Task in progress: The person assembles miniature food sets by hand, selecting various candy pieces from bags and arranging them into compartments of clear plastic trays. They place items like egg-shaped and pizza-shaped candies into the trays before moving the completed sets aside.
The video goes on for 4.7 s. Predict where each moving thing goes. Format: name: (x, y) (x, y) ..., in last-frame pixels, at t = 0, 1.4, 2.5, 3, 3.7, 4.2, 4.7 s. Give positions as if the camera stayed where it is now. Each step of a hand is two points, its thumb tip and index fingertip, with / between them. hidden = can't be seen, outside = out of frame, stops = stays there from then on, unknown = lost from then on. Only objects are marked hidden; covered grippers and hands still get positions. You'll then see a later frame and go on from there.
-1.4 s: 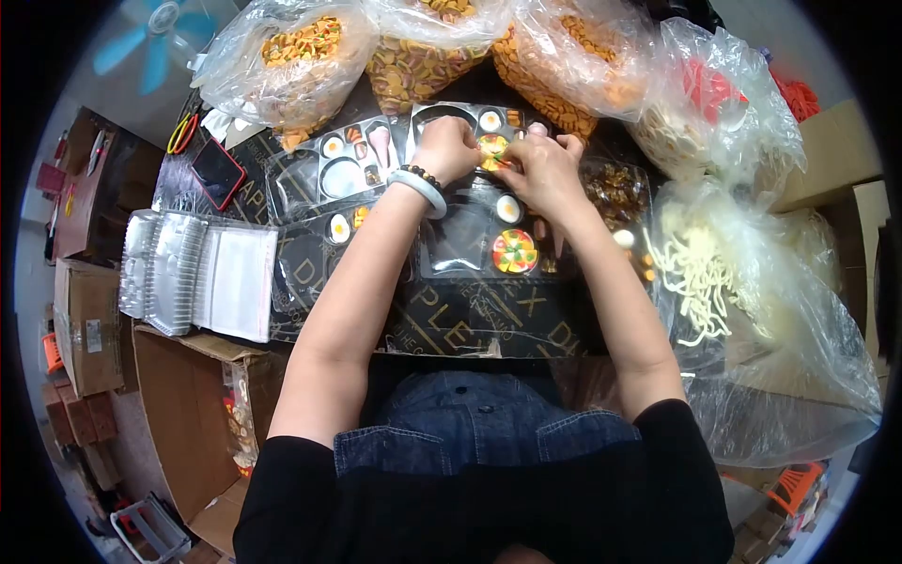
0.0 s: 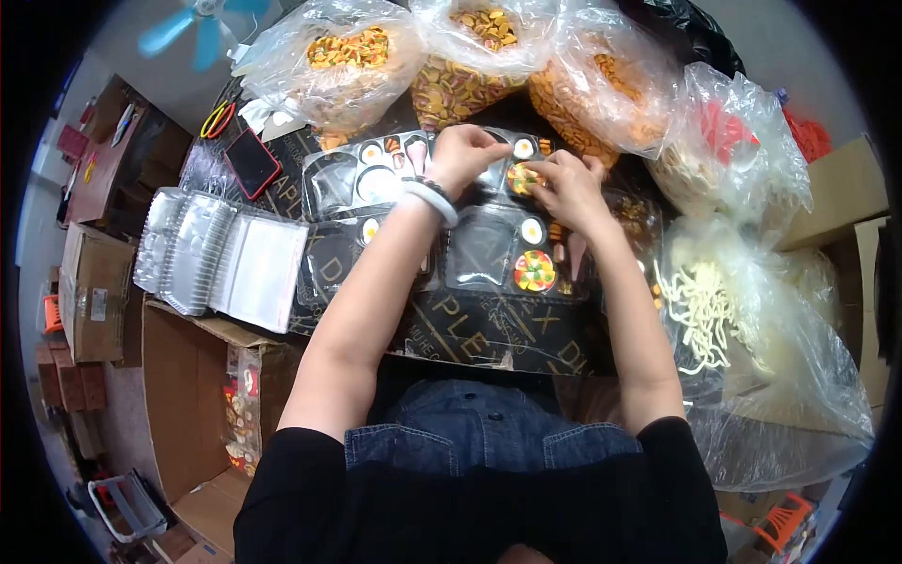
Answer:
handful of pizza-slice candies: hidden (321, 186) (373, 176) (344, 168) (347, 174) (350, 178) (370, 184)
left hand: (511, 147)/(496, 153) (320, 162)/(332, 157) (373, 173)/(362, 169) (367, 176)/(350, 142) (329, 174)/(339, 147) (343, 172)/(353, 145) (363, 187)/(360, 184)
right hand: (531, 190)/(529, 171) (361, 175)/(365, 169) (388, 170)/(390, 167) (355, 172)/(357, 162) (362, 185)/(372, 183) (355, 177)/(360, 175) (394, 184)/(386, 182)

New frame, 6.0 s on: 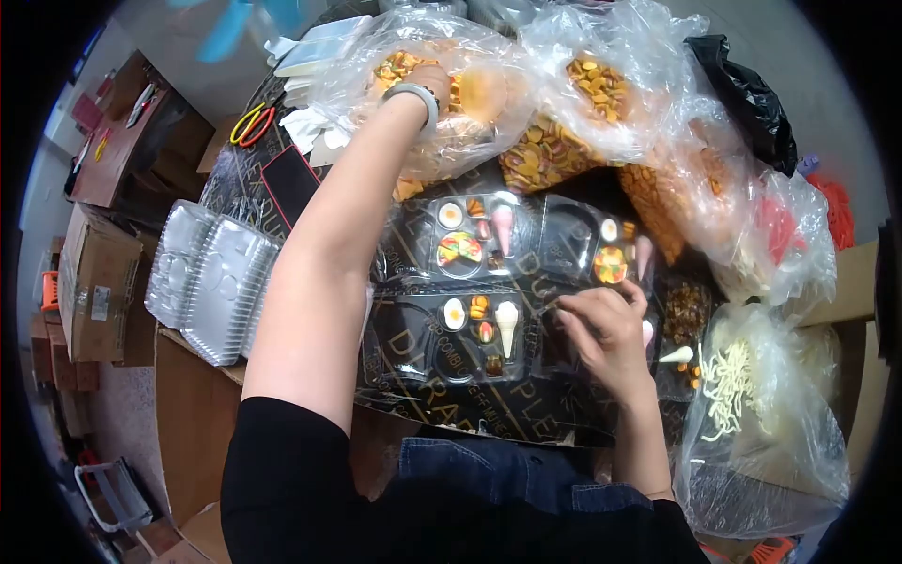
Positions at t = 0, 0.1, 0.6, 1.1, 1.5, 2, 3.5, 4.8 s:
handful of pizza-slice candies: hidden hidden hidden (427, 144) (437, 282) (418, 280) hidden hidden
left hand: (440, 94)/(440, 89) (432, 73)/(435, 71) (415, 80)/(418, 80) (420, 128)/(435, 115) (448, 252)/(455, 262) (425, 272)/(431, 261) (445, 262)/(443, 255) (455, 337)/(466, 319)
right hand: (566, 317)/(567, 305) (571, 315)/(572, 304) (561, 327)/(560, 318) (527, 272)/(521, 248) (473, 258)/(464, 243) (471, 261)/(472, 258) (472, 256)/(477, 253) (457, 313)/(452, 301)

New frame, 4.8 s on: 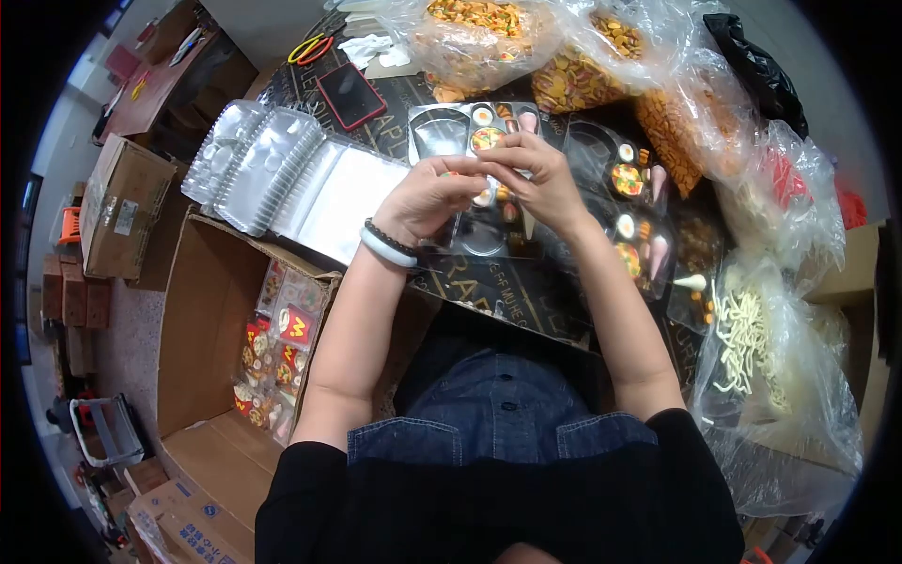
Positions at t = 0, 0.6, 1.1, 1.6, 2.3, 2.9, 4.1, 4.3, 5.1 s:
handful of pizza-slice candies: hidden (396, 324) (430, 323) (445, 249) (432, 279) (420, 308) (491, 221) stops
left hand: (485, 181)/(496, 172) (360, 286)/(413, 282) (401, 271)/(447, 263) (455, 245)/(439, 202) (468, 241)/(471, 217) (417, 308)/(416, 299) (483, 216)/(471, 212) (486, 209)/(473, 197) (715, 439)/(714, 437)
right hand: (489, 165)/(485, 155) (439, 283)/(438, 269) (435, 315)/(435, 302) (494, 221)/(492, 212) (468, 230)/(471, 225) (426, 296)/(426, 297) (512, 227)/(507, 230) (518, 230)/(513, 219) (700, 502)/(707, 499)

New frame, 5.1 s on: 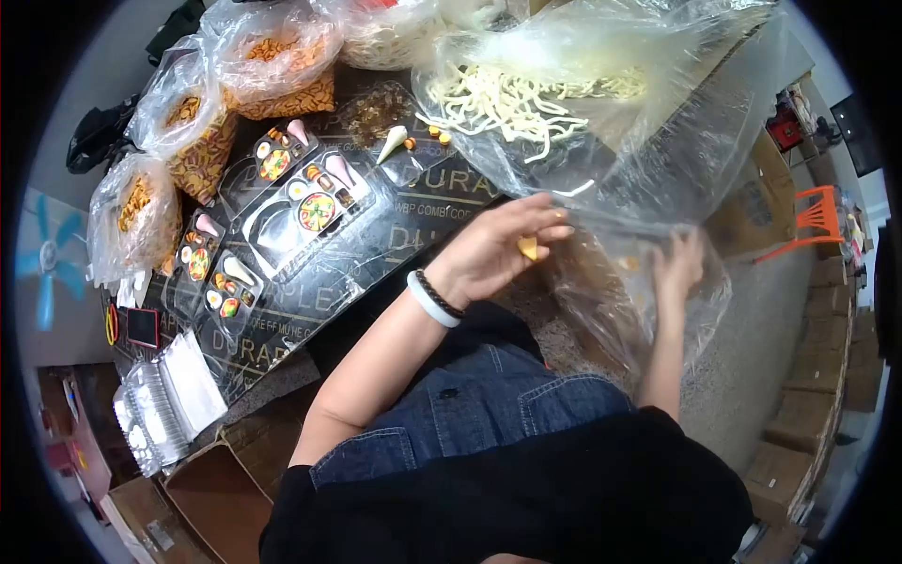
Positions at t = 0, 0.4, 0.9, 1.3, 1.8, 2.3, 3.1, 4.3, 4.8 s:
handful of pizza-slice candies: hidden hidden hidden hidden hidden hidden hidden (128, 242) (195, 313)
left hand: (533, 205)/(553, 199) (413, 193)/(470, 194) (431, 284)/(433, 277) (235, 340)/(225, 330) (246, 333)/(233, 324) (197, 311)/(187, 302) (137, 208)/(139, 207) (116, 242)/(123, 234) (183, 313)/(183, 297)
right hand: (674, 243)/(677, 232) (471, 243)/(465, 228) (424, 214)/(417, 200) (233, 314)/(228, 311) (237, 310)/(241, 305) (224, 299)/(224, 292) (246, 256)/(240, 249) (224, 266)/(218, 256) (204, 293)/(201, 283)

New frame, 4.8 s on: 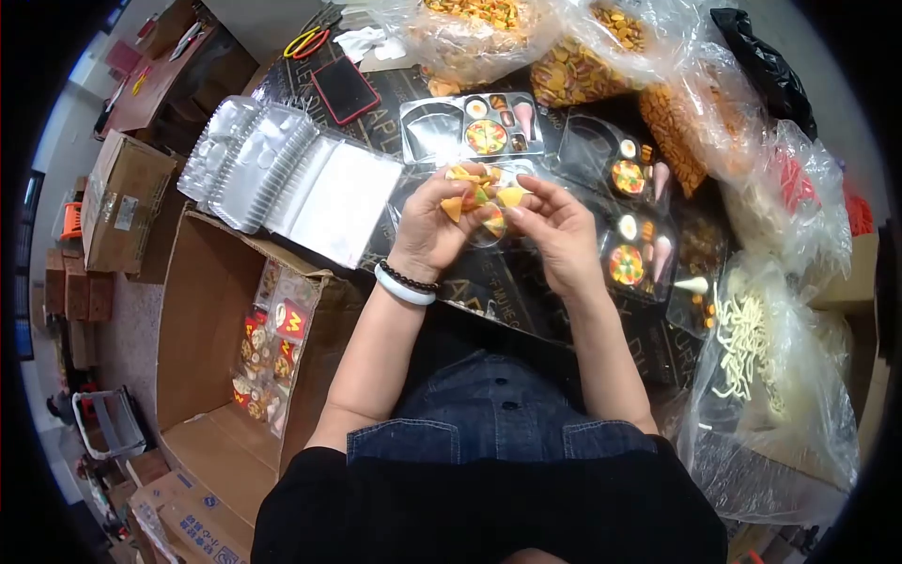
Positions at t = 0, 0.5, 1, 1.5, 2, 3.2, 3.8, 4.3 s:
handful of pizza-slice candies: (469, 195) (434, 223) (438, 221) (432, 202) (450, 200) (454, 229) (446, 205) (449, 207)
left hand: (459, 178)/(475, 166) (450, 203)/(450, 197) (453, 212)/(455, 205) (458, 207)/(454, 206) (465, 211)/(452, 207) (467, 182)/(471, 200) (465, 216)/(452, 212) (469, 221)/(453, 216)
right hand: (515, 208)/(513, 188) (481, 228)/(478, 220) (474, 221)/(472, 221) (481, 224)/(487, 222) (488, 235)/(493, 233) (490, 205)/(490, 202) (483, 240)/(489, 240) (488, 250)/(490, 236)

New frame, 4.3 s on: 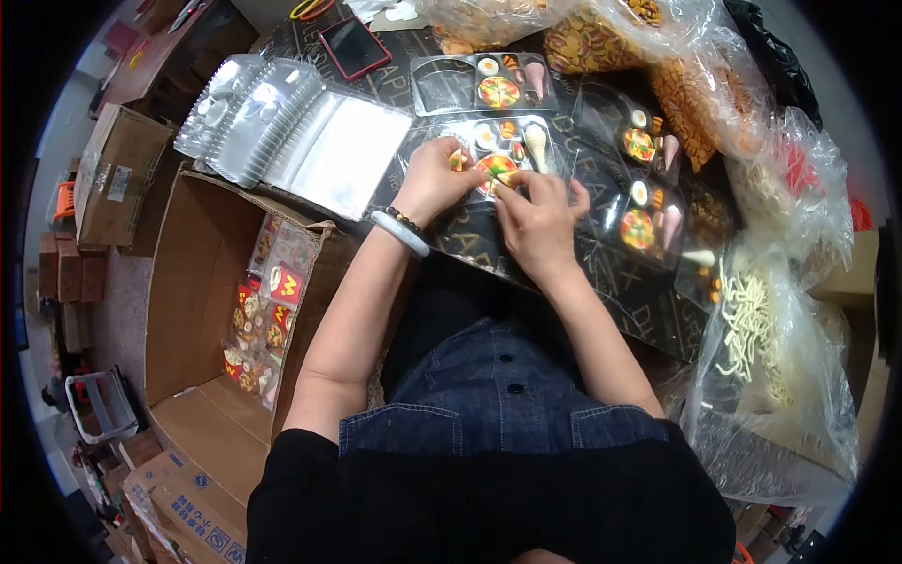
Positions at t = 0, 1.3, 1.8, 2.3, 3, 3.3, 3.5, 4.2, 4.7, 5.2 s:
clear bag of pizza-slice candies: (490, 17) (490, 17) (490, 17) (490, 17) outside outside outside outside outside outside
left hand: (480, 176)/(463, 170) outside outside outside (429, 1)/outside (495, 45)/(447, 2) (498, 37)/(460, 2) (462, 4)/outside outside outside
right hand: (501, 202)/(504, 188) (588, 155)/(589, 133) (544, 117)/(546, 96) (592, 137)/(594, 118) outside outside outside outside outside outside

